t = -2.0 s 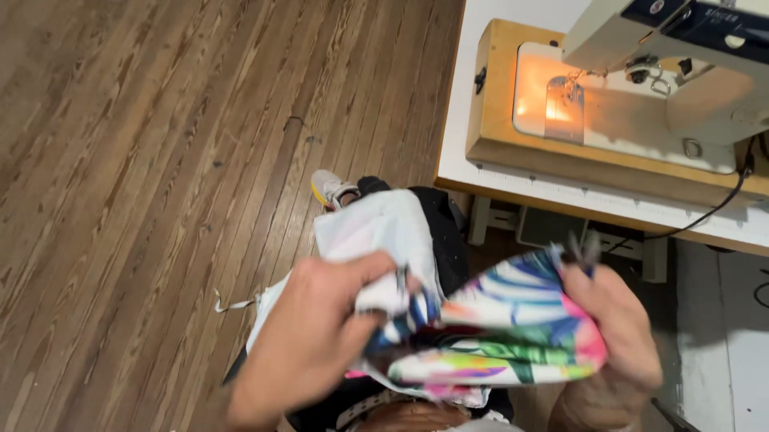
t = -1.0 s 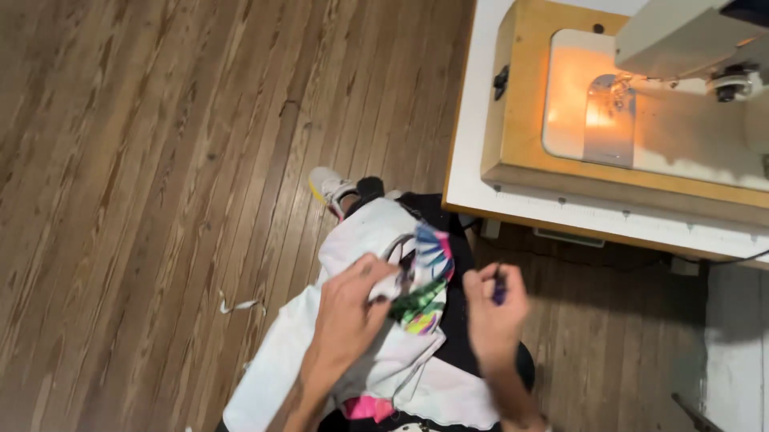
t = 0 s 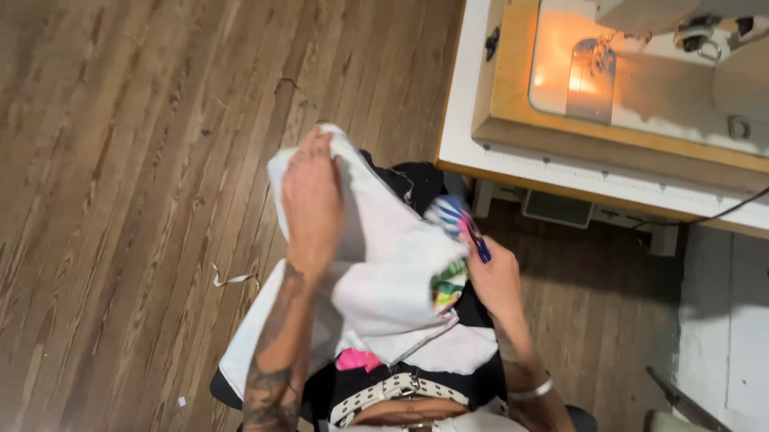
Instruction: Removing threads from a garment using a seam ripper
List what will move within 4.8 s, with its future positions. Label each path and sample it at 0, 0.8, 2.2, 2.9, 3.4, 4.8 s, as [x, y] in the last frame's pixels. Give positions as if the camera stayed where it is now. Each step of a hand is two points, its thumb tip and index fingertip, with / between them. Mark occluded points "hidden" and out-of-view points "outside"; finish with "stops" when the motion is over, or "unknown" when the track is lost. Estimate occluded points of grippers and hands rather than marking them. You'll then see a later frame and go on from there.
blue-handled thread snips: [478, 242] [472, 251] [448, 228] [433, 240] [424, 239] [432, 210]
left hand: [337, 163]/[328, 136] [362, 207]/[350, 199] [397, 201]/[390, 205] [401, 198]/[405, 211] [404, 198]/[407, 213] [399, 206]/[410, 208]
right hand: [464, 238]/[472, 262] [489, 251]/[450, 259] [463, 228]/[427, 240] [442, 222]/[419, 243] [426, 228]/[417, 250] [437, 217]/[450, 209]

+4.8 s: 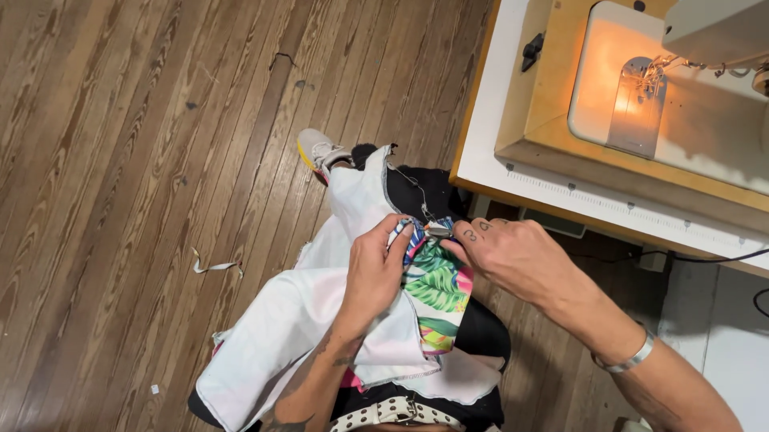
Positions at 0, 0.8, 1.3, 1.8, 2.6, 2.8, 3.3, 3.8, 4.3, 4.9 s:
blue-handled thread snips: [445, 233] [444, 230] [440, 233] [438, 232] [470, 223] [466, 236] [437, 240] [434, 235] [434, 235] [482, 228]
left hand: [408, 226]/[419, 228] [409, 225]/[420, 232] [410, 226]/[419, 235] [410, 227]/[419, 234] [400, 228]/[401, 236] [401, 226]/[403, 234] [409, 228]/[410, 234] [406, 225]/[413, 228] [406, 226]/[414, 228] [389, 224]/[390, 223]
right hand: [450, 243]/[464, 234] [449, 242]/[465, 232] [447, 247]/[458, 233] [448, 244]/[457, 231] [435, 226]/[441, 228] [442, 228]/[446, 225] [440, 254]/[458, 249] [441, 245]/[458, 243] [441, 244]/[455, 239] [453, 221]/[455, 230]

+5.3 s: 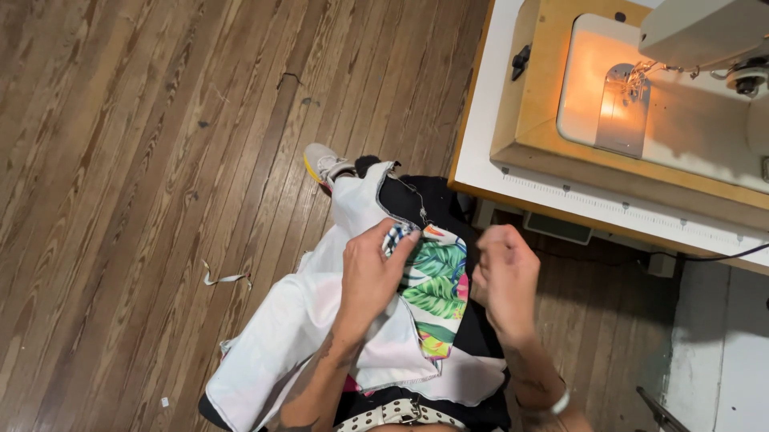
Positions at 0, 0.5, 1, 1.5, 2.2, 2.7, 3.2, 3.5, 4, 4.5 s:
blue-handled thread snips: [461, 247] [431, 270] [432, 266] [432, 262] [440, 266] [495, 233] [483, 241] [451, 273] [426, 266] [425, 267]
left hand: [415, 237]/[406, 244] [411, 231]/[413, 240] [410, 232]/[413, 237] [410, 233]/[414, 242] [407, 236]/[413, 248] [403, 238]/[407, 251] [399, 232]/[399, 233] [411, 236]/[407, 239] [407, 233]/[409, 246] [405, 233]/[406, 248]
right hand: [487, 240]/[480, 245] [437, 255]/[429, 284] [437, 251]/[431, 280] [436, 250]/[432, 279] [443, 252]/[436, 280] [469, 220]/[482, 229] [463, 229]/[478, 229] [463, 259]/[437, 289] [430, 251]/[424, 284] [430, 252]/[423, 284]

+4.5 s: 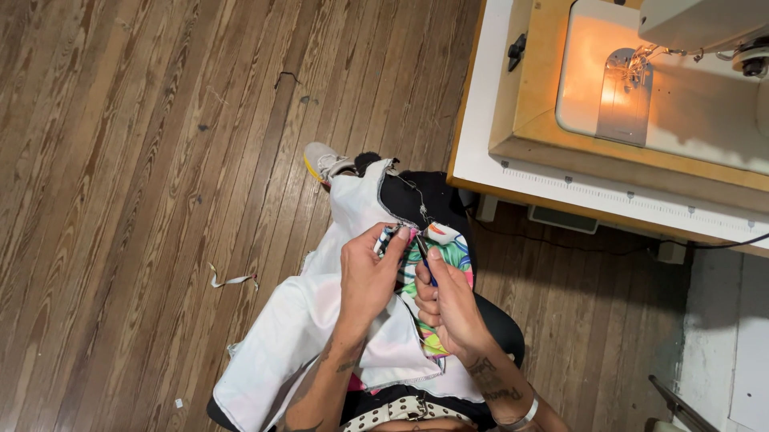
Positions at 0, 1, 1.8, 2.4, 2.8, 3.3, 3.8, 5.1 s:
blue-handled thread snips: [427, 263] [425, 258] [459, 256] [476, 230] [507, 235] [423, 260] [420, 257] [420, 252]
left hand: [405, 230]/[407, 245] [406, 235]/[408, 245] [399, 230]/[405, 243] [383, 223]/[390, 232] [410, 233]/[398, 222] [397, 224]/[402, 227] [394, 221]/[404, 230] [397, 229]/[405, 238]
right hand: [432, 248]/[425, 280] [429, 247]/[430, 280] [468, 244]/[448, 266] [447, 228]/[451, 232] [521, 236]/[485, 250] [426, 246]/[420, 274] [425, 242]/[415, 270] [424, 244]/[422, 275]

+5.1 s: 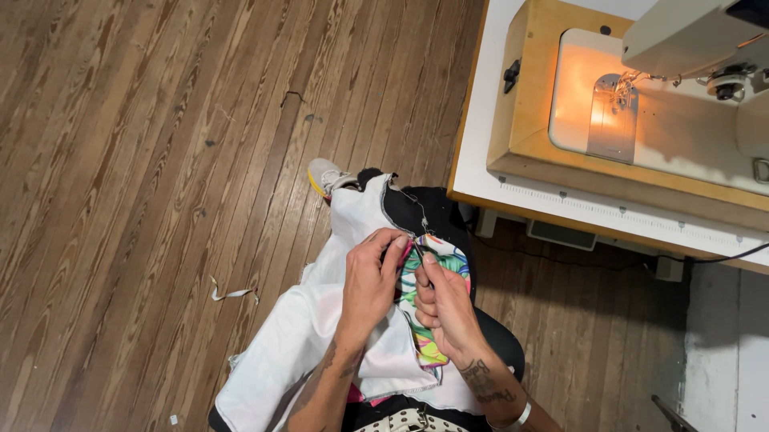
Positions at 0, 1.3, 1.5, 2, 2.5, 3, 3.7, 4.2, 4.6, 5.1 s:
blue-handled thread snips: [423, 260] [487, 242] [506, 246] [428, 267] [427, 258] [425, 251] [424, 248] [468, 241] [504, 259] [443, 270]
left hand: [402, 238]/[409, 247] [406, 233]/[401, 235] [413, 238]/[412, 234] [405, 232]/[410, 235] [404, 232]/[411, 235] [405, 233]/[412, 237] [406, 234]/[414, 239] [398, 234]/[409, 237] [393, 252]/[397, 257] [415, 243]/[409, 244]
right hand: [427, 253]/[425, 283] [461, 236]/[463, 241] [522, 247]/[487, 260] [434, 252]/[420, 280] [431, 247]/[421, 275] [427, 246]/[422, 273] [426, 244]/[421, 272] [432, 240]/[438, 249] [473, 253]/[477, 268] [452, 258]/[432, 286]

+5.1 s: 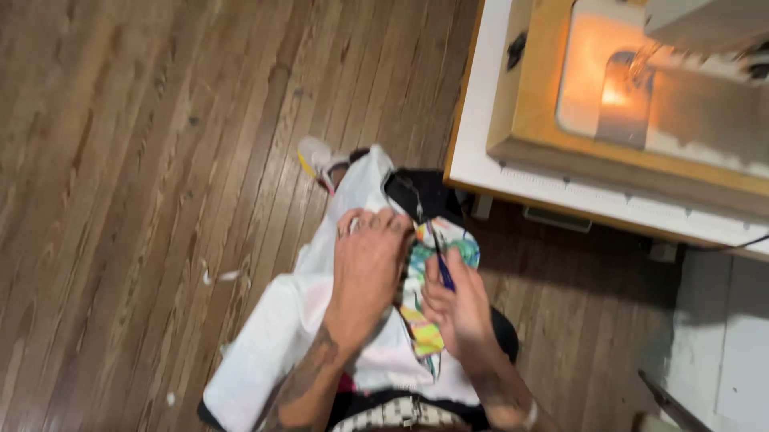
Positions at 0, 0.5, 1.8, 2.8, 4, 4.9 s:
blue-handled thread snips: [442, 262] [433, 262] [426, 261] [426, 260] [425, 263] [423, 252]
left hand: [413, 235]/[407, 235] [401, 239]/[394, 243] [409, 227]/[406, 243] stops
right hand: [452, 250]/[431, 278] [441, 251]/[432, 285] [433, 248]/[427, 283] stops

